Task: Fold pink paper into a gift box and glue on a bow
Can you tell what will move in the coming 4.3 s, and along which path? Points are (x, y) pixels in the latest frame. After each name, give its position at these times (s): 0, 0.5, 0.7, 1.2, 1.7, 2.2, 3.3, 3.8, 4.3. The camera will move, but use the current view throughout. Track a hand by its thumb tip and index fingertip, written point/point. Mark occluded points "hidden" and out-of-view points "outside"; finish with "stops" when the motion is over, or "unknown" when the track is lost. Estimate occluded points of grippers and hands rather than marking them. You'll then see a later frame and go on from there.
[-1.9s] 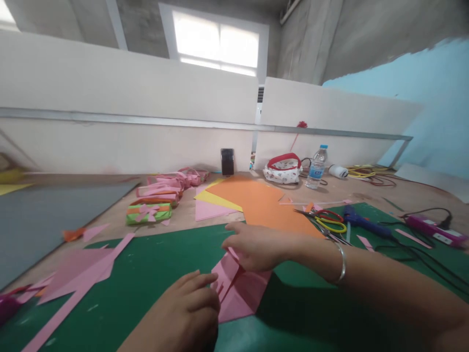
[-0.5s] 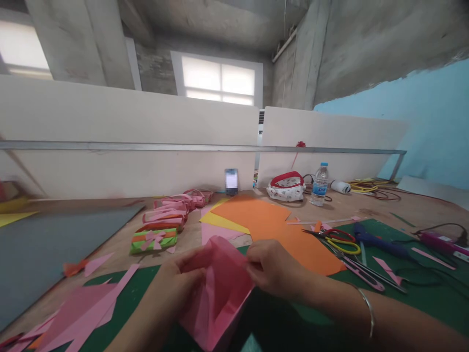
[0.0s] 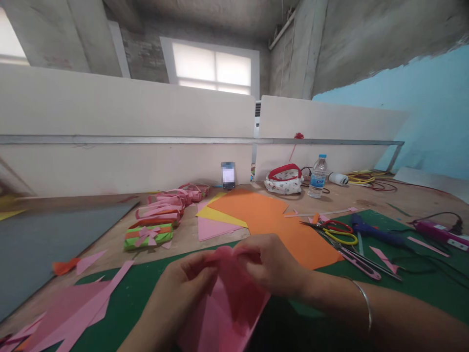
folded pink paper box: (229, 303) (234, 310) (233, 314) (232, 317) (237, 319) (234, 316) (235, 300) (231, 303) (225, 312)
left hand: (222, 266)/(228, 255) (228, 273)/(229, 274) (227, 275)/(223, 279) (219, 288)/(230, 283) (235, 278)/(237, 258) (226, 277)/(229, 253) (219, 278)/(220, 253) (224, 267)/(223, 259) (216, 268)/(220, 267)
right hand: (244, 261)/(236, 270) (243, 268)/(232, 267) (243, 273)/(229, 272) (245, 275)/(234, 278) (242, 271)/(240, 276) (233, 285)/(239, 293) (240, 257)/(238, 256) (249, 269)/(237, 268) (251, 271)/(227, 272)

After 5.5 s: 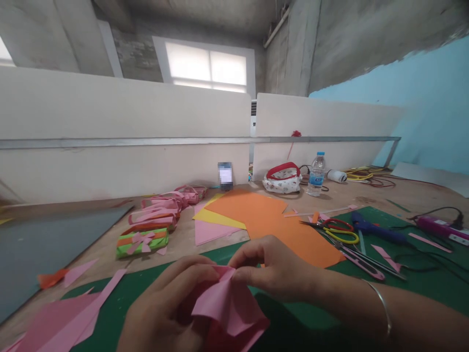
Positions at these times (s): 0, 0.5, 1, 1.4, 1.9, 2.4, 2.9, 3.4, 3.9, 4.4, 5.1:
folded pink paper box: (231, 309) (228, 311) (228, 311) (228, 320) (221, 328) (220, 286) (236, 301) (235, 294) (235, 303) (243, 317) (250, 317)
right hand: (230, 279)/(224, 279) (229, 283)/(225, 280) (235, 274)/(230, 279) (228, 287)/(227, 295) (226, 295)/(225, 303) (234, 261)/(228, 263) (237, 272)/(232, 270) (251, 260)/(246, 262) (245, 261)/(227, 243) (251, 261)/(235, 267) (234, 271)/(232, 271)

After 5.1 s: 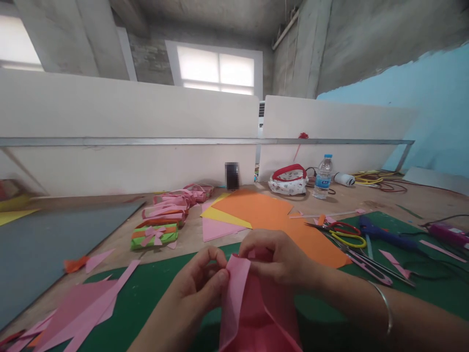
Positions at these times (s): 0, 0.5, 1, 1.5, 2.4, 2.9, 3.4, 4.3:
folded pink paper box: (256, 308) (256, 309) (250, 310) (246, 303) (240, 306) (241, 314) (244, 309) (238, 325)
left hand: (233, 266)/(226, 272) (243, 286)/(235, 277) (235, 270)/(239, 260) (226, 276)/(235, 264) unknown
right hand: (242, 265)/(240, 265) (254, 266)/(232, 264) (253, 268)/(232, 272) (243, 258)/(233, 241) (248, 258)/(230, 264) (237, 279)/(225, 269) (256, 263)/(238, 254) (248, 271)/(242, 277)

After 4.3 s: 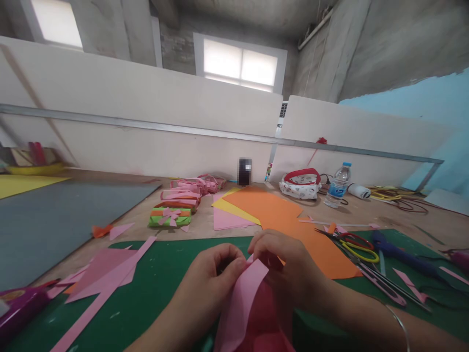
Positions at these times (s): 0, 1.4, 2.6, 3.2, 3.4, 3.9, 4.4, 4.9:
folded pink paper box: (251, 311) (260, 303) (256, 282) (255, 282) (255, 280) (257, 283) (260, 286) (259, 298)
left hand: (250, 257)/(246, 274) (256, 266)/(253, 272) (254, 264)/(248, 261) (252, 263)/(248, 262) (252, 262)/(248, 263) (254, 266)/(251, 268) (257, 269)/(253, 269) (257, 269)/(254, 282)
right hand: (262, 263)/(257, 267) (257, 263)/(250, 251) (263, 244)/(257, 233) (264, 247)/(250, 248) (262, 247)/(249, 250) (267, 250)/(267, 257) (269, 247)/(262, 242) (255, 268)/(261, 276)

